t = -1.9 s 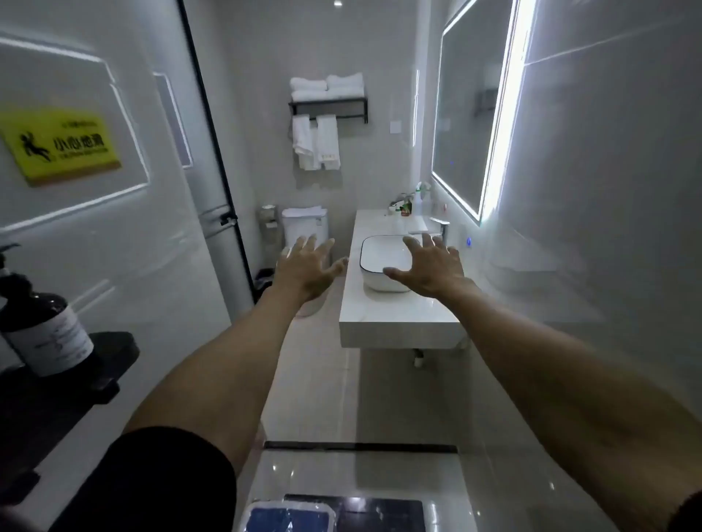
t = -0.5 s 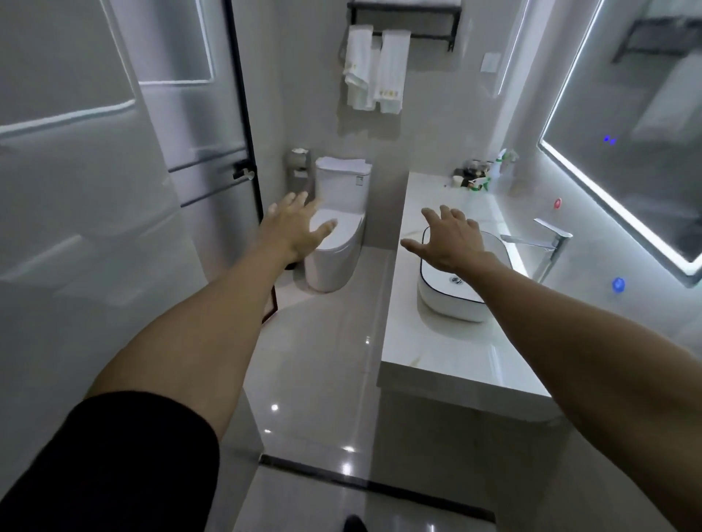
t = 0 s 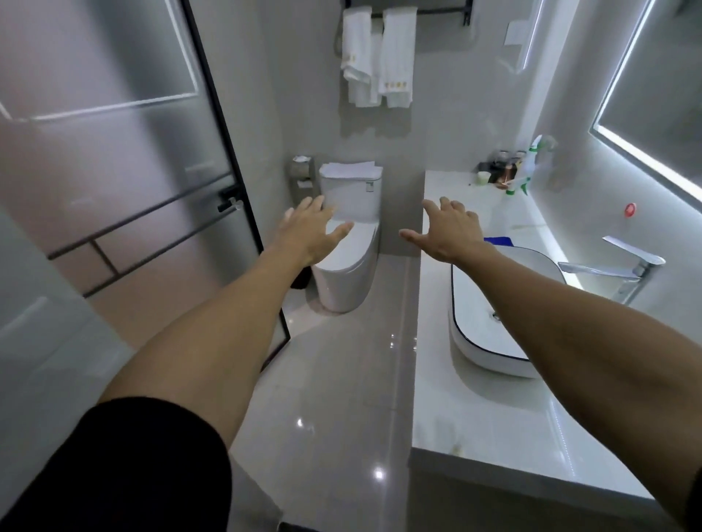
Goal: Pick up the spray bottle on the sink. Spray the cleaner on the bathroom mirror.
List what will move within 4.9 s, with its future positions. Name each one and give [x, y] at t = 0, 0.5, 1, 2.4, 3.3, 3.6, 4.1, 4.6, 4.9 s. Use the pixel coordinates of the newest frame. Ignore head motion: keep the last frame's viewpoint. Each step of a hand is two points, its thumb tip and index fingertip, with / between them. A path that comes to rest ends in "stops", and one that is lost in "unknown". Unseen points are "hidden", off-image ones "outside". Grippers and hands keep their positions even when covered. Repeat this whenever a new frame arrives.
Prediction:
translucent white spray bottle with green nozzle: [513, 203] [513, 203] [513, 203] [513, 203] [513, 203] [513, 203] [507, 203] [515, 193] [530, 158]
left hand: [347, 222]/[334, 198] [360, 179]/[355, 167] [370, 133]/[367, 123] [444, 89]/[449, 81] [516, 135]/[524, 132] [498, 179]/[509, 175] [495, 216]/[512, 209] [504, 207]/[519, 200] [518, 174]/[538, 164]
right hand: [402, 232]/[426, 207] [402, 191]/[427, 176] [401, 141]/[427, 126] [462, 109]/[486, 99] [523, 146]/[554, 145] [497, 171]/[529, 174] [501, 190]/[534, 193] [513, 180]/[544, 177] [534, 137]/[566, 129]

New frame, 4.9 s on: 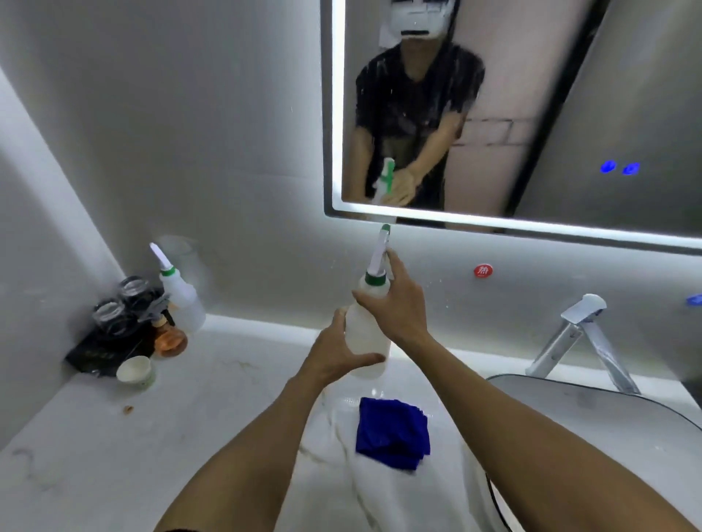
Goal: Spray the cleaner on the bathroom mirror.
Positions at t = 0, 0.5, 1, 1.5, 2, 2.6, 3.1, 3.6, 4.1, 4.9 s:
translucent white spray bottle with green nozzle: [369, 318] [425, 199] [443, 169] [436, 174] [444, 176] [541, 184] [546, 187] [604, 198] outside outside
left hand: [386, 355]/[357, 310] [448, 233]/[406, 183] [472, 209]/[417, 159] [468, 210]/[410, 163] [474, 214]/[416, 167] [567, 231]/[509, 171] [574, 233]/[517, 175] [626, 246]/[569, 185] outside/[671, 189] outside
right hand: [350, 289]/[385, 246] [421, 105]/[441, 83] [456, 36]/[448, 55] [447, 20]/[441, 54] [457, 10]/[446, 60] [591, 24]/[593, 56] [604, 20]/[583, 68] [692, 28]/[656, 77] outside outside

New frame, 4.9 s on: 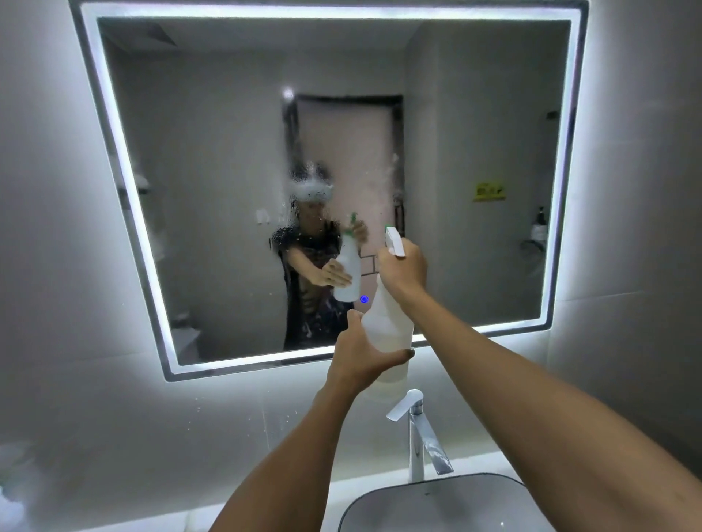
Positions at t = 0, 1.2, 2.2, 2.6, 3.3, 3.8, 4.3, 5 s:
translucent white spray bottle with green nozzle: [387, 325] [453, 319] [498, 322] [513, 307] [535, 341] [536, 396] [532, 416] [489, 408]
left hand: [413, 352]/[372, 323] [476, 350]/[439, 317] [528, 355]/[481, 321] [543, 338]/[494, 303] [568, 373]/[519, 330] [567, 432]/[520, 387] [564, 450]/[516, 405] [518, 444]/[472, 403]
right hand: [387, 252]/[389, 260] [460, 230]/[461, 251] [503, 231]/[496, 248] [523, 218]/[515, 233] [544, 259]/[534, 274] [541, 321]/[535, 337] [534, 337]/[528, 354] [492, 324]/[488, 342]

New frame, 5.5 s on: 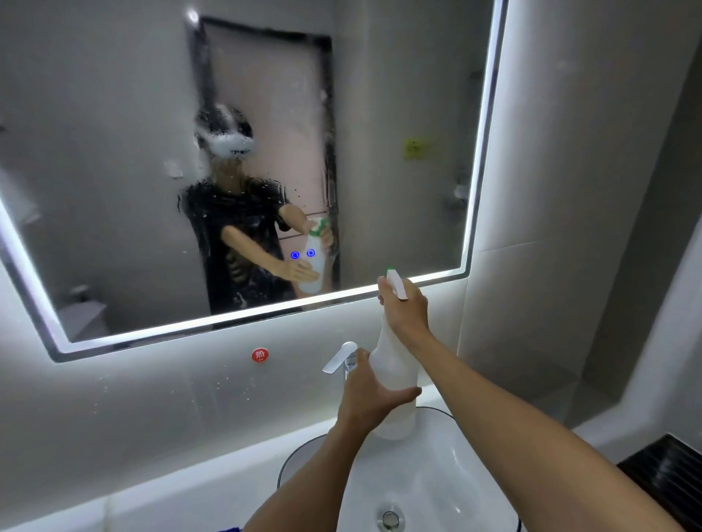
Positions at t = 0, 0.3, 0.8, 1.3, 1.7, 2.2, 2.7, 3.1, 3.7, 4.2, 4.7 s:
translucent white spray bottle with green nozzle: [394, 364] [377, 371] [367, 387] [321, 391] [293, 399] [265, 396] [203, 414] [177, 434] [132, 464] [129, 478] [81, 525]
left hand: [421, 392]/[380, 361] [404, 398]/[361, 359] [396, 415]/[351, 372] [351, 415]/[308, 386] [325, 422]/[279, 392] [299, 414]/[252, 388] [241, 431]/[186, 407] [216, 446]/[159, 422] [175, 470]/[110, 453] [173, 485]/[109, 470] [128, 529]/[70, 522]
right hand: [385, 278]/[384, 298] [369, 286]/[372, 298] [357, 304]/[356, 324] [310, 311]/[313, 321] [282, 315]/[283, 326] [247, 310]/[248, 322] [181, 323]/[182, 333] [147, 335]/[149, 357] [93, 364]/[98, 379] [95, 377]/[100, 401] [42, 435]/[49, 449]

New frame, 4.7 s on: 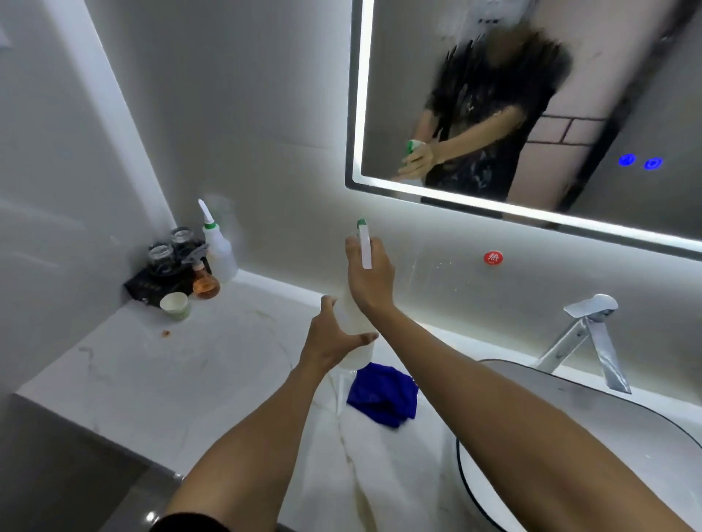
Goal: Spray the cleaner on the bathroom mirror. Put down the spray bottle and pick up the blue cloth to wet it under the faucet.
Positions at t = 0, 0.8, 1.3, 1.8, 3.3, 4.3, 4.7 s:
translucent white spray bottle with green nozzle: [354, 313] [327, 327] stops
blue cloth: [383, 394] [383, 394] [383, 394] [377, 386] [424, 335] [588, 322] [623, 354]
left hand: [376, 335]/[342, 305] [341, 339]/[330, 324] [345, 353]/[316, 328] [354, 380]/[350, 376] [407, 318]/[405, 308] [545, 274]/[573, 273] [567, 317]/[601, 319]
right hand: [354, 237]/[352, 249] [322, 292]/[336, 288] [311, 315]/[342, 295] [383, 370]/[397, 360] [450, 345]/[446, 334] [564, 322]/[549, 314] [593, 372]/[608, 364]

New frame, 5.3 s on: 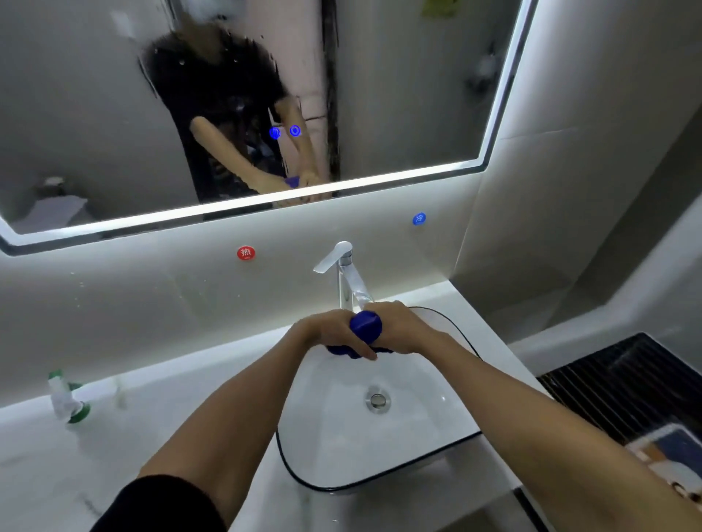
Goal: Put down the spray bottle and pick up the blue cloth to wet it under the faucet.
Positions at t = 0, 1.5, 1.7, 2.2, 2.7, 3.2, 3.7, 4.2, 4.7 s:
blue cloth: [365, 328] [377, 352] [376, 353] [373, 353] [374, 357] [373, 360] [358, 332] [285, 303] [198, 302]
left hand: [375, 362]/[368, 346] [369, 360]/[361, 362] [362, 361]/[359, 361] [362, 361]/[357, 361] [363, 363]/[359, 362] [361, 365]/[356, 364] [353, 353]/[349, 314] [265, 286]/[259, 267] [170, 279]/[182, 262]
right hand: [368, 340]/[368, 330] [393, 359]/[388, 358] [390, 361]/[388, 361] [389, 362]/[386, 362] [390, 364]/[386, 364] [387, 367]/[384, 366] [350, 352]/[358, 329] [276, 294]/[279, 297] [223, 268]/[216, 285]

